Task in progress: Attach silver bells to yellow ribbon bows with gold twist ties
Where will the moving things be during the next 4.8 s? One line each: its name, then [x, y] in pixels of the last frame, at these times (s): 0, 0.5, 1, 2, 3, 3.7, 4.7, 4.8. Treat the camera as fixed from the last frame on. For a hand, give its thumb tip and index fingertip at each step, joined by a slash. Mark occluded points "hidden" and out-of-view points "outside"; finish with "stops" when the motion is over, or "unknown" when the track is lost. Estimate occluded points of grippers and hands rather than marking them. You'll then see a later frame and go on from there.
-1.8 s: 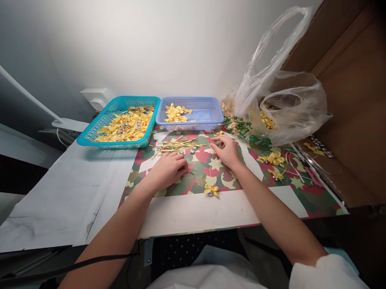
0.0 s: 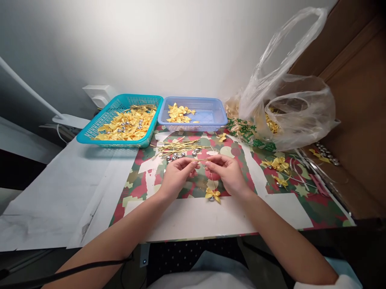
gold twist tie: [201, 161] [202, 167] [202, 167] [199, 168] [202, 165] [206, 174] [210, 196] [210, 196]
left hand: [199, 161]/[199, 164] [200, 161]/[201, 161] [201, 162]/[203, 162] [201, 163]/[200, 163] [203, 164]/[204, 164] [204, 168]/[204, 169] [214, 194]/[209, 192] [213, 193]/[209, 194]
right hand: [204, 163]/[206, 162] [204, 164]/[209, 163] [204, 162]/[209, 163] [202, 168]/[205, 166] [204, 165]/[202, 167] [207, 167]/[205, 172] [220, 196]/[221, 200] [217, 196]/[218, 201]

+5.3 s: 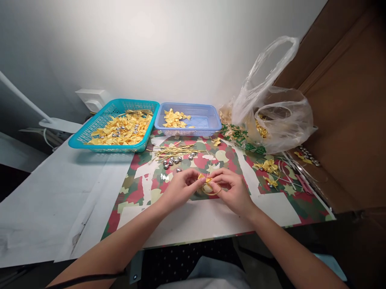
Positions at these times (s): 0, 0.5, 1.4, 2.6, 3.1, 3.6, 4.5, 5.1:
yellow ribbon bow with silver bell: [205, 180] [201, 172] [202, 175] [205, 175] [201, 175] [202, 179] [195, 168] [198, 170]
gold twist tie: [209, 191] [207, 186] [207, 190] [205, 185] [201, 180] [200, 183] [189, 173] [193, 174]
left hand: [207, 178]/[204, 183] [200, 172]/[199, 177] [208, 179]/[205, 178] [208, 179]/[204, 181] [198, 179]/[199, 183] [200, 179]/[200, 188] [189, 173]/[192, 175] [191, 176]/[196, 177]
right hand: [211, 184]/[208, 187] [209, 177]/[207, 182] [210, 179]/[207, 184] [209, 178]/[207, 183] [207, 179]/[203, 171] [205, 176]/[205, 182] [217, 175]/[215, 184] [199, 183]/[200, 185]

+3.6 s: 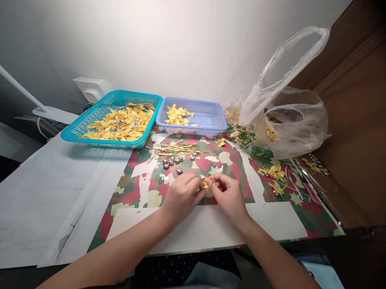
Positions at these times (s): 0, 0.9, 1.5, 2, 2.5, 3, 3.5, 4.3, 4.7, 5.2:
yellow ribbon bow with silver bell: [204, 185] [198, 171] [201, 174] [198, 169] [195, 164] [198, 165] [204, 196] [203, 179] [203, 189] [206, 193]
gold twist tie: [202, 187] [191, 176] [194, 177] [190, 170] [188, 165] [187, 168] [187, 195] [192, 176] [190, 188] [196, 193]
left hand: [202, 183]/[202, 193] [190, 175]/[194, 179] [192, 179]/[198, 180] [195, 171]/[192, 175] [196, 166]/[190, 169] [197, 167]/[186, 167] [203, 192]/[193, 190] [203, 179]/[191, 178] [204, 186]/[192, 185] [208, 186]/[197, 187]
right hand: [207, 180]/[207, 186] [221, 180]/[218, 190] [200, 187]/[202, 189] [231, 195]/[227, 200] [250, 202]/[246, 204] [245, 184]/[240, 193] [212, 166]/[214, 172] [213, 144]/[215, 149] [198, 152]/[203, 156] [197, 144]/[199, 148]

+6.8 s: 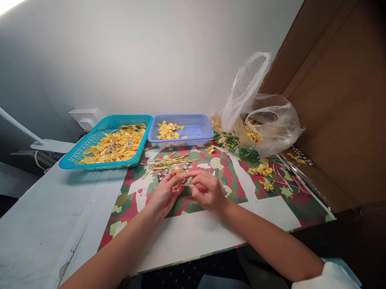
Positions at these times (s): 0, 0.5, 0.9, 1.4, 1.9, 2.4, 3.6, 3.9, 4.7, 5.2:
right hand: [193, 186]/[192, 193] [194, 183]/[193, 188] [196, 181]/[198, 188] [193, 179]/[189, 182] [192, 175]/[190, 179] [198, 172]/[200, 181] [199, 167]/[200, 175] [197, 167]/[195, 173] [196, 164]/[197, 168] [191, 168]/[192, 172]

